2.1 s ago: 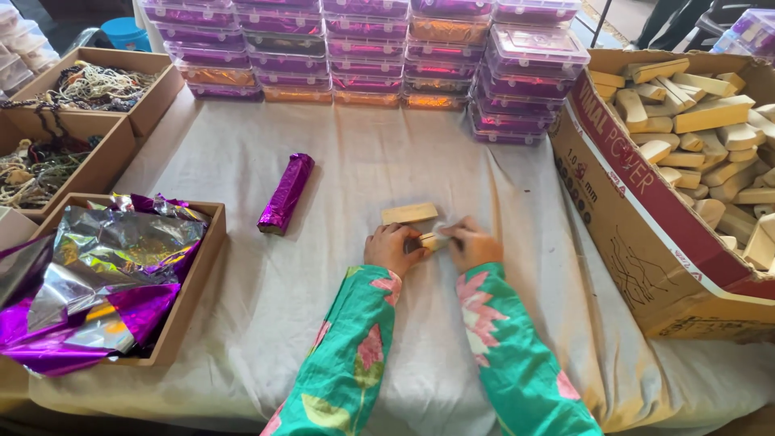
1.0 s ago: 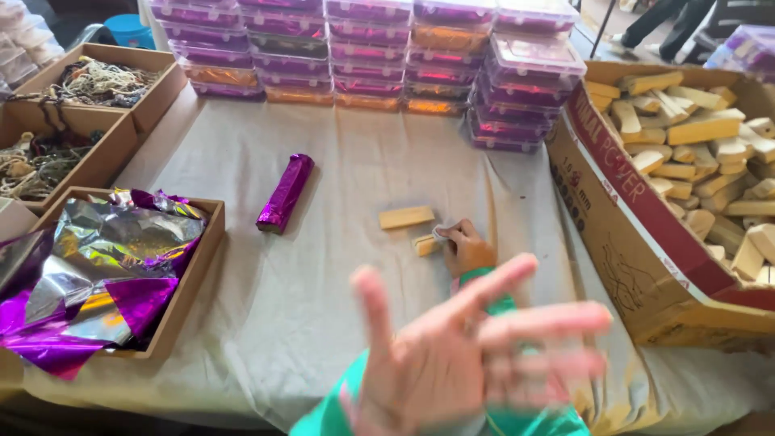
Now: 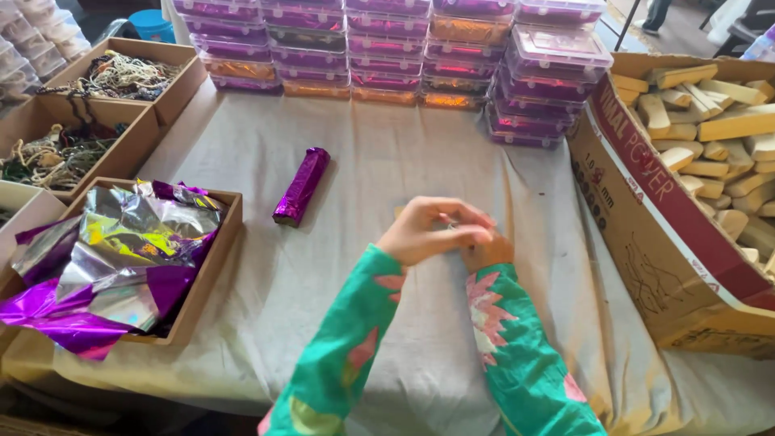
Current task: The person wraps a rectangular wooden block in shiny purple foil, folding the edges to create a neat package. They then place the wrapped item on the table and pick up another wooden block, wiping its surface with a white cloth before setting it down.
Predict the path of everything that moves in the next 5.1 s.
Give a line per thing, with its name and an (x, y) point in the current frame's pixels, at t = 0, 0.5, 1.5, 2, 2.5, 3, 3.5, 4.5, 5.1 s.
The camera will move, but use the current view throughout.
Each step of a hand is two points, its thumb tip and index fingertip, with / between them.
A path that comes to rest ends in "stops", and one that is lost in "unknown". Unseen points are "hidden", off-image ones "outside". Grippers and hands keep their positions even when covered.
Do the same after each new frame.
pale wooden block: (439, 239) (436, 239) (446, 239) (448, 233) (449, 231) (454, 234) (453, 235) (466, 227) (451, 231)
white cloth: (448, 231) (441, 235) (469, 228) (458, 226) (471, 221) (472, 221) (472, 224) (441, 234) (470, 219)
left hand: (477, 237)/(474, 224) (436, 254)/(426, 234) (436, 251)/(430, 234) (445, 245)/(424, 221) (435, 249)/(428, 219) (445, 253)/(432, 221) (446, 256)/(436, 223) (438, 249)/(432, 218) (439, 248)/(431, 220)
right hand: (466, 235)/(465, 226) (452, 245)/(440, 232) (476, 236)/(465, 225) (472, 235)/(459, 219) (483, 236)/(472, 217) (484, 234)/(474, 215) (485, 234)/(476, 221) (451, 244)/(443, 235) (483, 228)/(471, 215)

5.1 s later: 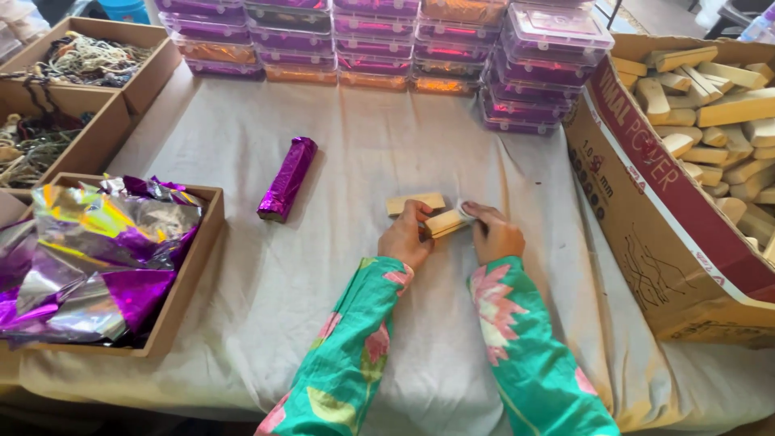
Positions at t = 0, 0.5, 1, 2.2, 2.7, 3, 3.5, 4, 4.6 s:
white cloth: (465, 211) (468, 214) (462, 209) (460, 213) (449, 216) (468, 215) (471, 221) (458, 222) (436, 227)
left hand: (434, 241)/(426, 212) (429, 242)/(427, 211) (430, 240)/(429, 205) (436, 244)/(421, 189) (433, 242)/(425, 187) (433, 246)/(430, 192) (437, 240)/(433, 222) (441, 240)/(431, 227) (436, 239)/(425, 200)
right hand: (479, 220)/(466, 206) (479, 221)/(471, 210) (470, 221)/(461, 202) (474, 226)/(460, 208) (462, 235)/(446, 213) (478, 229)/(465, 206) (481, 227)/(470, 211) (470, 231)/(457, 216) (446, 241)/(431, 228)

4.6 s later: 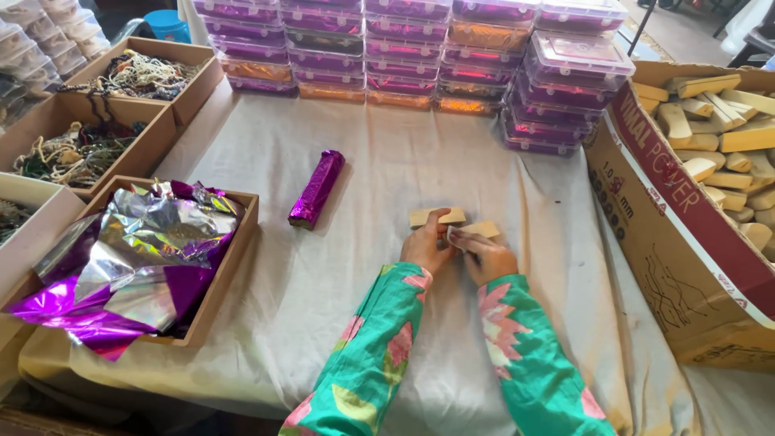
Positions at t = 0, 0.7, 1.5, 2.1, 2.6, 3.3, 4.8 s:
pale wooden block: (477, 231) (479, 231) (477, 230) (468, 225) (511, 246) (462, 224) (476, 226)
white cloth: (457, 236) (460, 235) (457, 234) (509, 218) (519, 220) (481, 222) (500, 225)
left hand: (456, 248)/(447, 210) (459, 253)/(446, 208) (460, 252)/(444, 207) (461, 243)/(440, 207) (506, 275)/(496, 230) (483, 254)/(448, 190) (467, 233)/(458, 204)
right hand: (467, 250)/(452, 237) (474, 253)/(460, 238) (475, 248)/(456, 234) (511, 228)/(513, 201) (537, 217)/(538, 204) (484, 229)/(480, 225) (502, 225)/(497, 220)

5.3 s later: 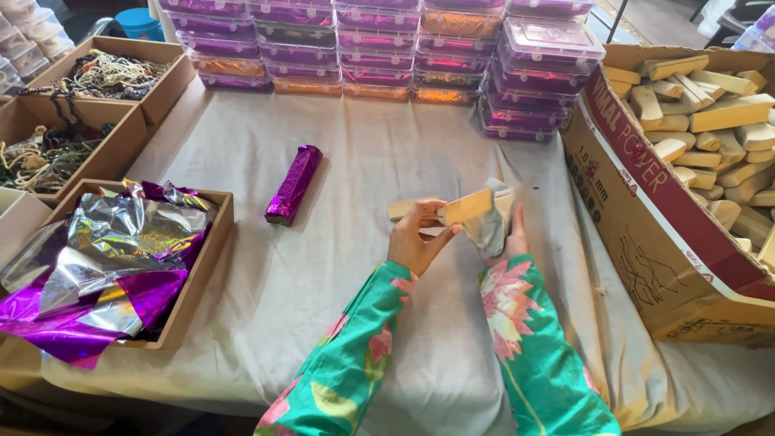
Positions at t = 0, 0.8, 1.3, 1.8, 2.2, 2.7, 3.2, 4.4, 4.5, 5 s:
pale wooden block: (466, 207) (432, 205) (494, 238) (431, 213) (486, 233) (471, 233) (434, 211) (463, 216) (474, 222) (485, 233)
white cloth: (494, 219) (452, 221) (510, 204) (453, 223) (503, 207) (464, 207) (456, 219) (483, 209) (493, 208) (490, 208)
left hand: (459, 228)/(443, 204) (457, 242)/(413, 181) (481, 260)/(482, 232) (462, 248)/(420, 184) (474, 248)/(467, 208) (477, 265)/(457, 198) (456, 241)/(423, 181) (456, 227)/(443, 196) (463, 235)/(453, 208) (481, 261)/(476, 235)
right hand: (517, 205)/(488, 195) (452, 223)/(446, 212) (514, 205)/(504, 199) (456, 225)/(449, 213) (508, 207)/(501, 202) (480, 212)/(467, 202) (460, 220)/(452, 213) (486, 212)/(481, 209) (497, 209)/(492, 205) (499, 210)/(480, 204)

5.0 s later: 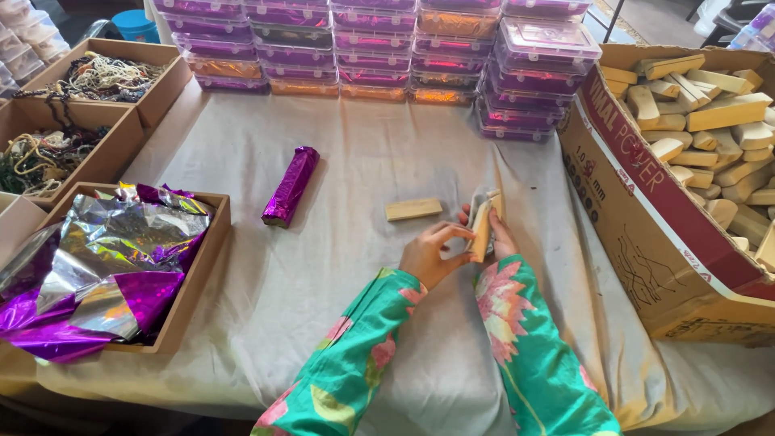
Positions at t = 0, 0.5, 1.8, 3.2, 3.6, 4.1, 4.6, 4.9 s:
pale wooden block: (481, 231) (425, 213) (468, 217) (477, 227) (481, 243) (422, 208) (481, 236) (452, 222)
white cloth: (486, 207) (447, 220) (491, 204) (496, 201) (496, 202) (445, 217) (496, 199) (450, 207)
left hand: (476, 260)/(471, 234) (451, 241)/(406, 180) (445, 222)/(447, 202) (446, 234)/(454, 223) (477, 277)/(479, 244) (450, 236)/(403, 180) (465, 249)/(462, 230) (466, 249)/(438, 190)
right hand: (495, 209)/(476, 203) (450, 225)/(442, 215) (493, 208)/(487, 204) (498, 207)/(492, 201) (494, 209)/(488, 203) (450, 226)/(443, 214) (504, 207)/(494, 199) (470, 215)/(453, 207)

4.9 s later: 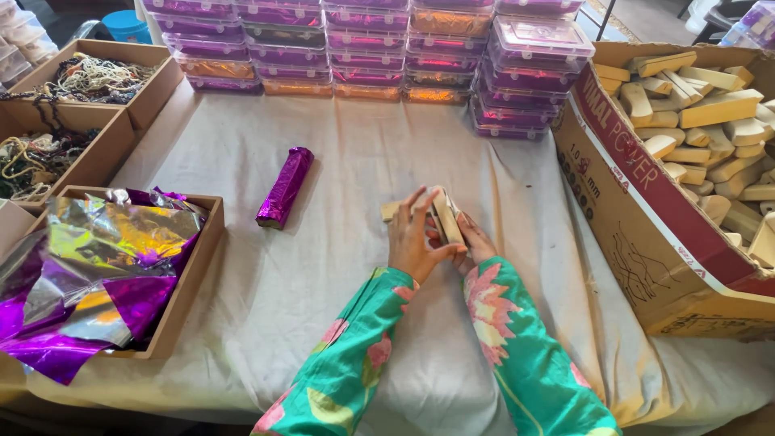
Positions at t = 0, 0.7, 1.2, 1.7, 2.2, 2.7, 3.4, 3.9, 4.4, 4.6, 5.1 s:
pale wooden block: (448, 220) (465, 207) (466, 209) (467, 211) (469, 212) (498, 190) (494, 204) stops
pale wooden block: (391, 211) (414, 209) (474, 233) (473, 234) (439, 209) (441, 227) (445, 232) (445, 222) (442, 220) (442, 221) (450, 226)
white cloth: (446, 206) (481, 207) (486, 198) (478, 201) (500, 207) (487, 208) (432, 230) (430, 223) (449, 217) (446, 225) (429, 229)
left hand: (463, 248)/(434, 188) (404, 227)/(398, 209) (473, 255)/(472, 226) (462, 250)/(456, 218) (418, 210)/(416, 204) (423, 223)/(417, 219) (425, 244)/(420, 229) (422, 231)/(413, 216) (434, 241)/(421, 220) (430, 239)/(420, 219) (424, 239)/(419, 222)
right hand: (466, 213)/(449, 205) (482, 210)/(484, 194) (508, 204)/(482, 196) (493, 208)/(476, 198) (501, 200)/(498, 191) (482, 218)/(484, 202) (439, 243)/(429, 227) (443, 238)/(433, 221) (461, 236)/(447, 218) (457, 240)/(442, 222) (446, 244)/(430, 232)

